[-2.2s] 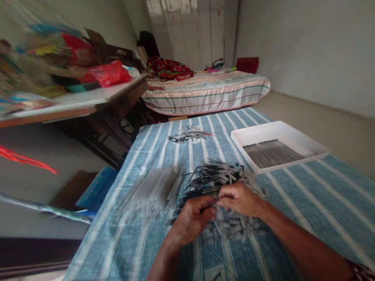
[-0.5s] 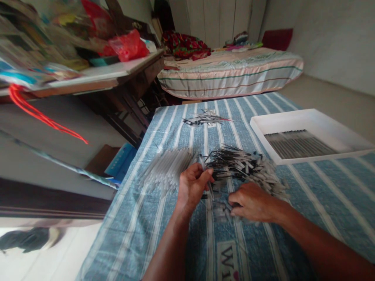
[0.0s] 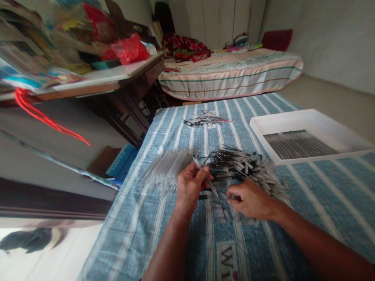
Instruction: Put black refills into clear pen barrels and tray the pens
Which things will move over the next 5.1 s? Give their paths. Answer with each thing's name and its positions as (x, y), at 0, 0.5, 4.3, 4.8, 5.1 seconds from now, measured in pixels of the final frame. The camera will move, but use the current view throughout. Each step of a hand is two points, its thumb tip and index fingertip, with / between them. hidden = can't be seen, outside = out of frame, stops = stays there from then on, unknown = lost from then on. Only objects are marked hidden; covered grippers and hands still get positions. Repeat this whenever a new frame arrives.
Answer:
right hand: (230, 201)/(232, 206) (225, 201)/(227, 203) (323, 124)/(325, 118) unknown

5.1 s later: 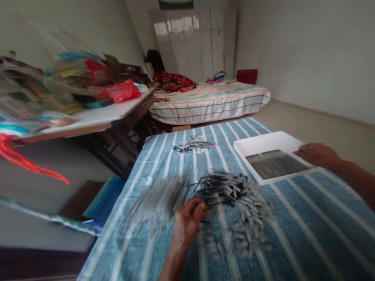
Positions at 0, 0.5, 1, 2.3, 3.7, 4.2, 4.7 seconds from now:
clear pen barrel: hidden hidden hidden (187, 211) (192, 213) (194, 213) (196, 218)
black pen refill: hidden hidden hidden hidden hidden (226, 201) (219, 206)
left hand: (205, 203)/(206, 206) (184, 201)/(186, 200) (182, 207)/(185, 205) (195, 203)/(196, 195) (205, 207)/(209, 202) (207, 207)/(212, 201) (211, 210)/(216, 213)
right hand: (291, 151)/(299, 157) (230, 197)/(236, 205) (221, 205)/(224, 211) (225, 196)/(227, 201) (226, 192)/(226, 193) (230, 202)/(234, 206) (226, 206)/(226, 210)

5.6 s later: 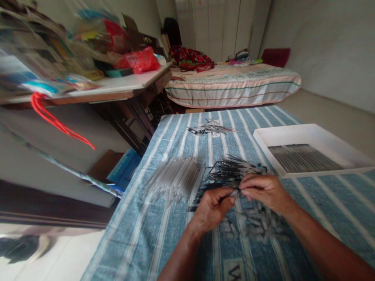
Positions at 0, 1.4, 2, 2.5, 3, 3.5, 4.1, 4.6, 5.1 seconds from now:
clear pen barrel: (216, 201) (218, 202) (220, 203) (219, 203) (220, 202) (220, 203) (224, 203) (216, 192) (213, 185)
left hand: (236, 200)/(242, 205) (237, 204)/(234, 219) (238, 207)/(237, 220) (238, 206)/(236, 219) (238, 206)/(236, 219) (240, 207)/(242, 218) (240, 205)/(242, 212) (230, 190)/(229, 193) (221, 180)/(218, 183)
right hand: (243, 193)/(240, 192) (239, 198)/(241, 203) (238, 197)/(244, 205) (239, 200)/(247, 208) (239, 197)/(249, 208) (240, 197)/(251, 209) (241, 191)/(254, 204) (253, 187)/(256, 193) (245, 194)/(246, 197)

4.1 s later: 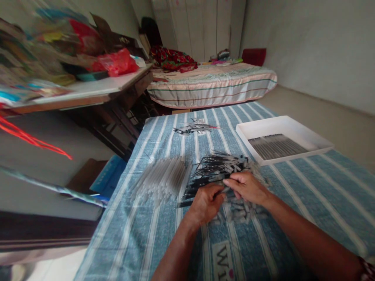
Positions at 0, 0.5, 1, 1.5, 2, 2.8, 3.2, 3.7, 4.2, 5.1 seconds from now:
clear pen barrel: (209, 196) (201, 187) (197, 180) (198, 180) (199, 181) (202, 181) (201, 178) (259, 145) (256, 145) hidden
translucent pen cap: hidden hidden hidden (225, 196) (216, 193) (214, 189) (210, 186) hidden hidden hidden
left hand: (224, 195)/(225, 201) (213, 183)/(213, 186) (204, 175)/(202, 178) (199, 174)/(199, 176) (198, 173)/(197, 176) (204, 175)/(204, 179) (205, 173)/(207, 179) (210, 175)/(208, 176) (206, 176)/(205, 178) (187, 178)/(188, 176)
right hand: (223, 182)/(235, 193) (234, 178)/(238, 183) (229, 185)/(231, 188) (225, 202)/(227, 204) (216, 198)/(218, 199) (216, 195)/(221, 199) (213, 190)/(212, 195) (251, 149)/(251, 152) (254, 151)/(256, 154) (256, 150)/(260, 157)

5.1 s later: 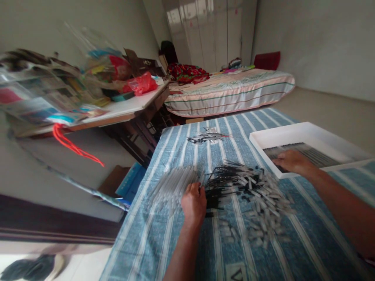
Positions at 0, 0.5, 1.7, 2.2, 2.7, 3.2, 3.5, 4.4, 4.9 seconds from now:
clear pen barrel: hidden hidden (205, 192) (207, 193) (208, 197) (207, 199) (207, 199) (208, 199) (210, 200)
left hand: (201, 187)/(201, 185) (198, 188)/(201, 189) (210, 187)/(213, 180) (213, 188)/(216, 182) (219, 192)/(221, 186) (217, 191)/(219, 185) (217, 191)/(219, 185) (218, 191)/(221, 188) (220, 193)/(223, 189)
right hand: (273, 160)/(278, 167) (247, 174)/(251, 180) (242, 176)/(241, 179) (245, 176)/(244, 178) (242, 178)/(241, 180) (243, 176)/(242, 179) (247, 174)/(246, 176) stops

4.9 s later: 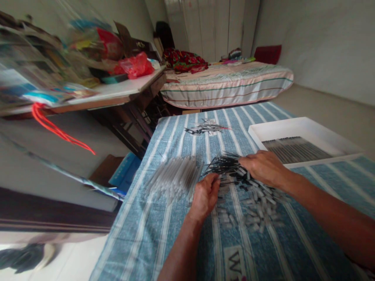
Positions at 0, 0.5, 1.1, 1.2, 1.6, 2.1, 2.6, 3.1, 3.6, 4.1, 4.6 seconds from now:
clear pen barrel: (209, 189) (212, 188) (213, 185) (214, 185) (216, 191) (219, 195) (221, 199) (219, 195) stops
left hand: (219, 182)/(221, 178) (222, 184)/(224, 181) (223, 181)/(221, 180) (224, 182)/(223, 182) (230, 190)/(230, 190) (233, 193)/(234, 195) (237, 200)/(241, 205) (235, 195)/(238, 197) stops
right hand: (248, 164)/(246, 167) (243, 169)/(242, 172) (243, 186)/(246, 188) (241, 187)/(244, 189) (238, 187)/(241, 188) (239, 187)/(243, 189) (245, 195)/(249, 199) (239, 191)/(238, 193) (236, 188)/(244, 198) (235, 190)/(239, 193) (234, 187)/(243, 195)

